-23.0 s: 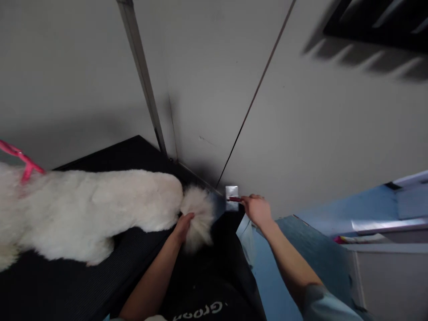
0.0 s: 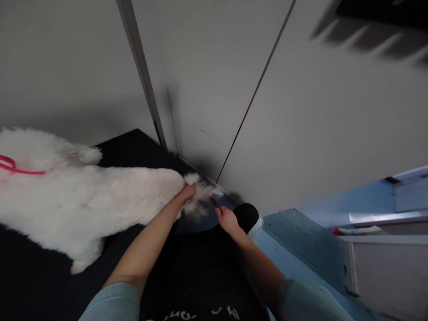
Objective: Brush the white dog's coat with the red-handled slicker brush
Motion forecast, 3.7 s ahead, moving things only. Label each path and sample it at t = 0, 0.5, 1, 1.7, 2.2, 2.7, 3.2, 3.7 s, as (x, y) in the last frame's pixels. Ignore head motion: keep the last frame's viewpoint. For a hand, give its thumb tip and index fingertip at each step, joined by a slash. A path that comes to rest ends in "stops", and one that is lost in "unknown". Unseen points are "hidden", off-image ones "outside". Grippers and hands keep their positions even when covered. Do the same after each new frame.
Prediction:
red-handled slicker brush: (215, 202) (209, 206) (201, 208) (225, 211) (239, 212) (220, 197) (193, 205) (176, 187)
white fluffy dog: (84, 202) (85, 202) (89, 195) (95, 199) (101, 199) (108, 195) (106, 195) (105, 196)
left hand: (198, 181)/(199, 186) (202, 185)/(200, 192) (205, 187)/(202, 198) (202, 205)/(197, 206) (203, 201)/(202, 204) (171, 197)/(177, 195) unknown
right hand: (216, 209)/(217, 214) (216, 214)/(220, 216) (217, 212)/(220, 213) (234, 214)/(238, 217) (237, 214)/(241, 219) (223, 204)/(225, 210) (200, 213)/(204, 216) (186, 199)/(187, 202)

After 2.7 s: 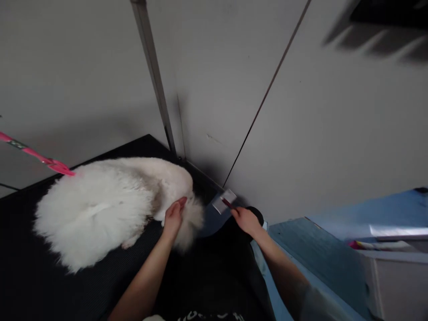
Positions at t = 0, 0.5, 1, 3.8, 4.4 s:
red-handled slicker brush: (226, 202) (199, 210) (183, 192) (184, 228) (73, 279)
white fluffy dog: (120, 198) (119, 198) (117, 199) (103, 192) (100, 187)
right hand: (229, 210)/(232, 216) (207, 218)/(211, 221) (193, 204)/(193, 207) (166, 250)/(145, 270) (103, 254)/(110, 244)

